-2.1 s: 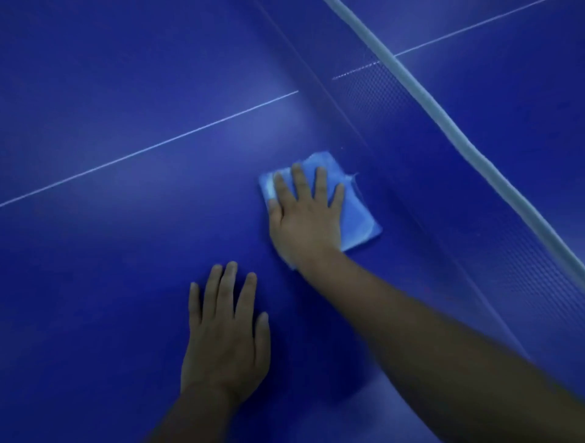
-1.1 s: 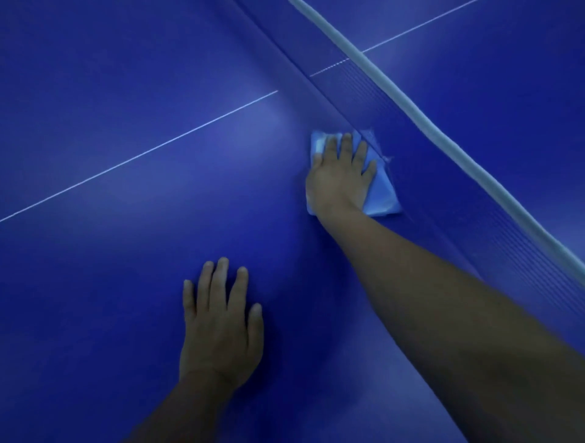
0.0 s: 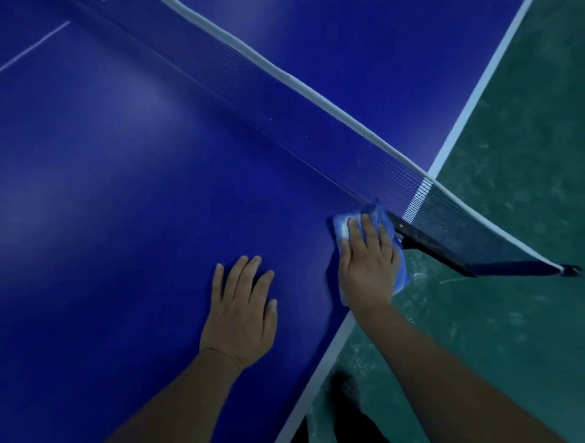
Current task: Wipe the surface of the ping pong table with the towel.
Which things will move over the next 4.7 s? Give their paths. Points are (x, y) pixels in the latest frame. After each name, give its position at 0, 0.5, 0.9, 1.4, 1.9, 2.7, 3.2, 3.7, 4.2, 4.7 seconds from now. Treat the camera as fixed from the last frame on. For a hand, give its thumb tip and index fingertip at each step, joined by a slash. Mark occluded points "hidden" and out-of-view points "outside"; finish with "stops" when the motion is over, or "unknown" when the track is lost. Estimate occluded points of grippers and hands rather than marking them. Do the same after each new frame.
blue towel: (369, 254) (431, 291) (424, 318) (334, 271) (382, 254) (367, 232) (360, 221) (311, 193) (296, 230) (275, 315)
left hand: (270, 299)/(263, 276) (269, 298)/(262, 272) (270, 298)/(260, 272) (265, 295)/(255, 269) (268, 296)/(256, 272) (265, 296)/(254, 268) (230, 362)/(210, 340) outside outside outside
right hand: (345, 241)/(354, 222) (436, 265)/(440, 259) (421, 308)/(416, 295) (321, 276)/(306, 264) (359, 249)/(363, 218) (351, 227)/(343, 210) (340, 215)/(333, 195) (285, 192)/(278, 168) (267, 239)/(255, 217) (263, 342)/(245, 333)

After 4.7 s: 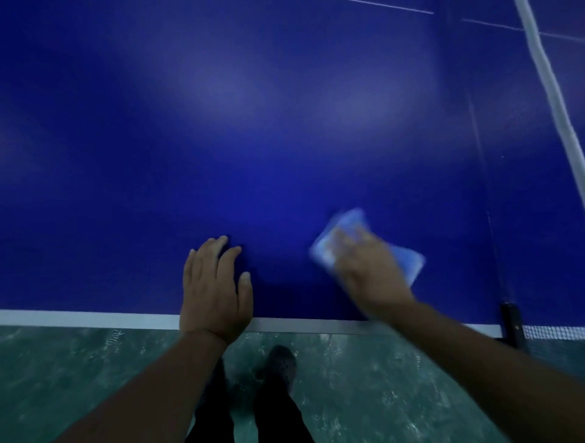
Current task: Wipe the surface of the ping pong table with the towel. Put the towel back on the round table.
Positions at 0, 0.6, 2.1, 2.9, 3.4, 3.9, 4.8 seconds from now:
blue towel: (366, 258) (353, 238) (20, 235) (196, 278) (246, 277) (318, 286) outside
left hand: (242, 272)/(233, 253) (174, 288)/(171, 266) outside (97, 299)/(110, 265) (100, 300)/(109, 266) (238, 310)/(247, 279) (328, 408)/(331, 361)
right hand: (340, 263)/(331, 247) (329, 220)/(337, 201) outside (157, 284)/(171, 260) (212, 276)/(223, 252) (285, 270)/(296, 249) outside

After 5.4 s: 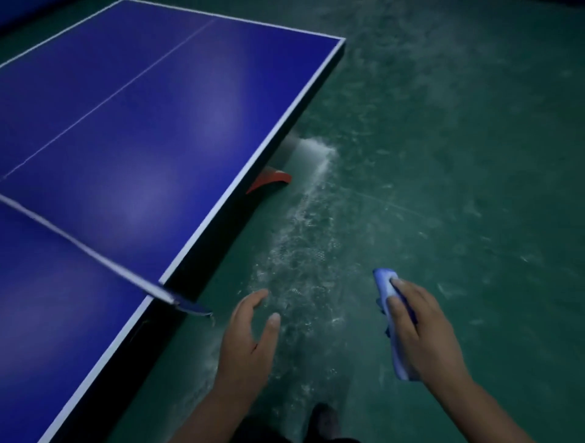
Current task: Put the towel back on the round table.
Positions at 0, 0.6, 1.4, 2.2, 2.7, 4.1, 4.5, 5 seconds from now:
blue towel: (396, 322) (457, 155) outside outside outside outside outside outside
left hand: (274, 314)/(270, 291) (373, 123)/(367, 115) outside outside outside outside outside outside
right hand: (393, 299)/(389, 281) (461, 141)/(457, 131) outside outside outside outside outside outside

